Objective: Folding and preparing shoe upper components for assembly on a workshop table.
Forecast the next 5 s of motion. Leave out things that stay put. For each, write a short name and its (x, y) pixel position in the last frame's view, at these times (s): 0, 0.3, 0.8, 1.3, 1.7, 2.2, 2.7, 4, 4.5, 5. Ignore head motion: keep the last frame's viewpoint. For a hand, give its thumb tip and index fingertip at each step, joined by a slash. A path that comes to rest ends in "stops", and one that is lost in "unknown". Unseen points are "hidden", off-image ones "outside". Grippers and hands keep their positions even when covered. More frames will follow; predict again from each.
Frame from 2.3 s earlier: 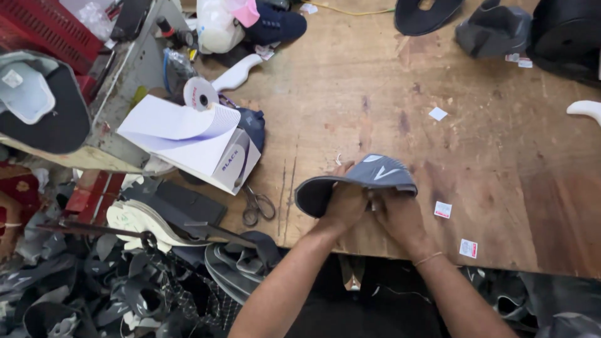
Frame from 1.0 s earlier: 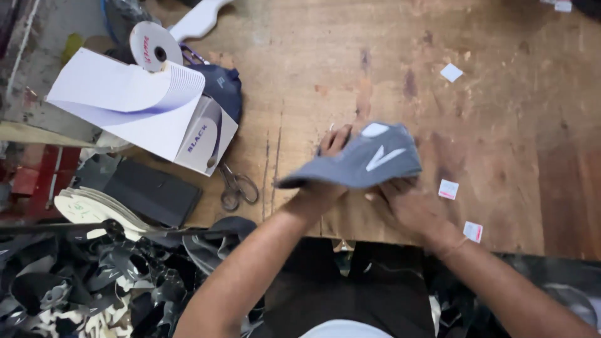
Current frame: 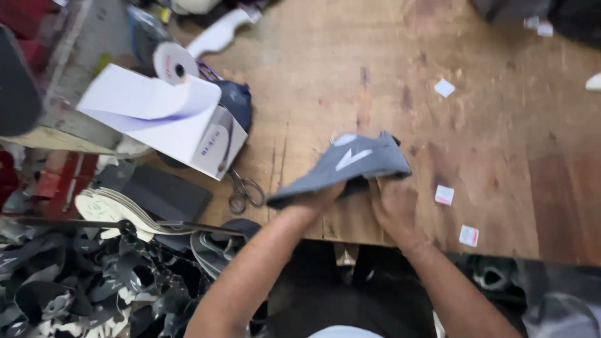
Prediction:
grey shoe upper with white logo: (349, 167) (343, 149) (350, 173) (371, 152) (395, 179) (386, 200) (383, 189) hidden hidden hidden
left hand: (358, 152)/(363, 136) (359, 136)/(364, 129) (356, 178)/(357, 150) (379, 231)/(387, 212) (362, 177)/(366, 164) (383, 221)/(384, 181) (352, 193)/(339, 160) unknown
right hand: (371, 176)/(375, 165) (368, 178)/(368, 165) (371, 202)/(363, 186) (375, 150)/(367, 138) (373, 230)/(373, 193) (394, 203)/(396, 174) (367, 197)/(374, 177) (400, 114)/(391, 101) outside (389, 41)/(393, 42)

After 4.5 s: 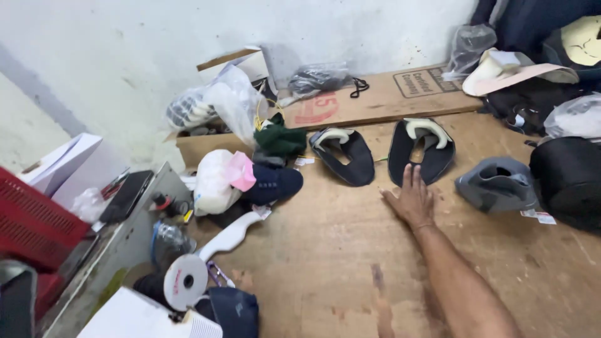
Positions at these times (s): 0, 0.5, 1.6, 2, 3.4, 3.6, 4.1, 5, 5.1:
grey shoe upper with white logo: (422, 153) (400, 207) outside outside outside outside outside outside outside
white foam collar padding: (427, 127) (405, 191) outside outside outside outside outside outside outside
right hand: (381, 193)/(409, 164) (399, 243)/(403, 242) outside outside outside outside outside outside outside

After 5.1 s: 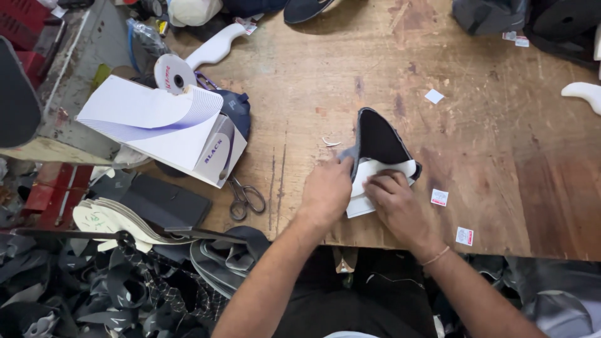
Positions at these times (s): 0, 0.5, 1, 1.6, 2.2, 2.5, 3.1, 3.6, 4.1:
grey shoe upper with white logo: (380, 153) (378, 155) (386, 183) (405, 231) (417, 244) (410, 228) (404, 216) (401, 219) (372, 154)
white foam collar padding: (383, 170) (377, 170) (364, 179) (380, 192) (379, 197) (373, 188) (376, 190) (374, 192) hidden
left hand: (344, 174)/(347, 168) (346, 174)/(350, 168) (361, 218)/(367, 186) (388, 167)/(384, 163) (394, 156)/(387, 155) (370, 158)/(378, 151) (340, 191)/(348, 185) (330, 188)/(325, 178) (376, 182)/(370, 180)
right hand: (373, 199)/(366, 184) (372, 195)/(370, 184) (366, 217)/(366, 182) (369, 223)/(369, 188) (368, 225)/(366, 192) (372, 229)/(368, 195) (374, 224)/(369, 194) (369, 211)/(366, 187) (357, 211)/(366, 193)

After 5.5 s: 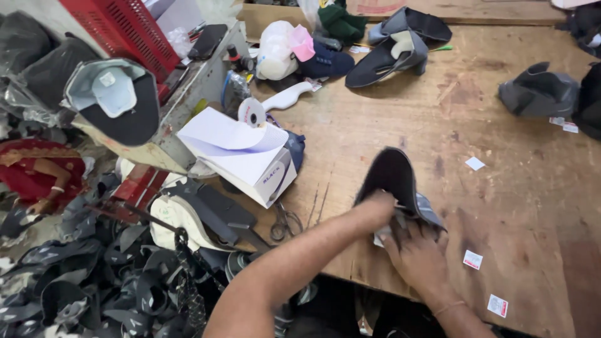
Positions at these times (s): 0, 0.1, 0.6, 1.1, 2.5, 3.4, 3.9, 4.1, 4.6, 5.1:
grey shoe upper with white logo: (396, 188) (394, 183) (390, 184) (392, 190) (386, 194) (382, 198) (389, 219) (404, 242) (389, 238) (381, 225)
left hand: (396, 213)/(397, 210) (388, 210)/(388, 208) (386, 212)/(386, 209) (391, 237)/(385, 221) (393, 210)/(391, 207) (386, 207)/(393, 196) (389, 228)/(393, 212) (390, 250)/(399, 216) (387, 257)/(392, 220) (386, 248)/(394, 217)
right hand: (385, 240)/(397, 222) (384, 238)/(396, 220) (381, 240)/(393, 219) (380, 243)/(393, 229) (369, 256)/(386, 227) (391, 233)/(395, 215) (407, 223)/(416, 219) (413, 261)/(425, 250) (394, 240)/(382, 216) (383, 260)/(397, 213)

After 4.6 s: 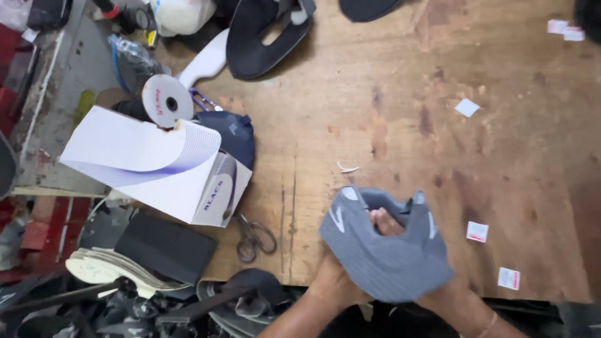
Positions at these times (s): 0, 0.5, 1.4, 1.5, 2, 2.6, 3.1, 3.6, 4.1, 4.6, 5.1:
grey shoe upper with white logo: (387, 246) (375, 233) (398, 197) (398, 195) (397, 189) (393, 197) (408, 170) (404, 169) (393, 202) (397, 210) (416, 249)
left hand: (387, 266)/(388, 225) (384, 258)/(390, 224) (376, 223)/(362, 218) (372, 217)/(363, 216) (377, 189)/(372, 175) (369, 193)/(367, 184) (379, 206)/(378, 202) (380, 224)/(378, 221) (403, 262)/(392, 222) (345, 223)/(345, 207) (374, 250)/(383, 255)
right hand: (392, 245)/(374, 222) (384, 274)/(393, 218) (412, 239)/(404, 219) (404, 239)/(393, 217) (399, 240)/(386, 213) (394, 241)/(377, 217) (401, 192)/(394, 176) (422, 187)/(411, 182) (394, 223)/(380, 202) (381, 251)/(397, 223) (388, 251)/(389, 218)

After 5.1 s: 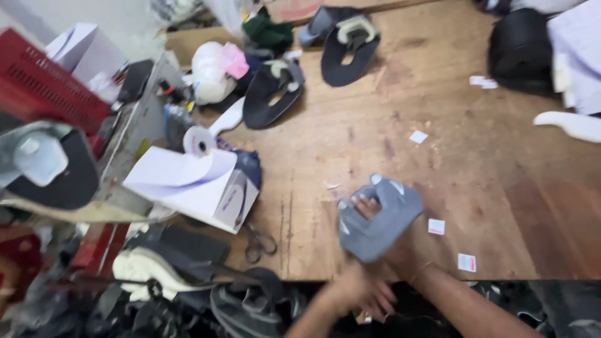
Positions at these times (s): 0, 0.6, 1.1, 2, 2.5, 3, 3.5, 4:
grey shoe upper with white logo: (378, 219) (345, 196) (342, 194) (330, 206) (320, 209) (353, 214) (361, 203) (340, 199)
left hand: (353, 234)/(361, 239) (343, 215)/(348, 186) (350, 211)/(347, 190) (340, 213)/(343, 196) (327, 194)/(326, 187) (365, 273)/(358, 244) (323, 206)/(322, 195) (306, 214)/(301, 202)
right hand: (358, 222)/(357, 196) (361, 210)/(364, 204) (359, 214)/(361, 209) (343, 240)/(347, 210) (353, 228)/(352, 215) (368, 206)/(360, 190) (342, 249)/(347, 217) (320, 246)/(316, 206)

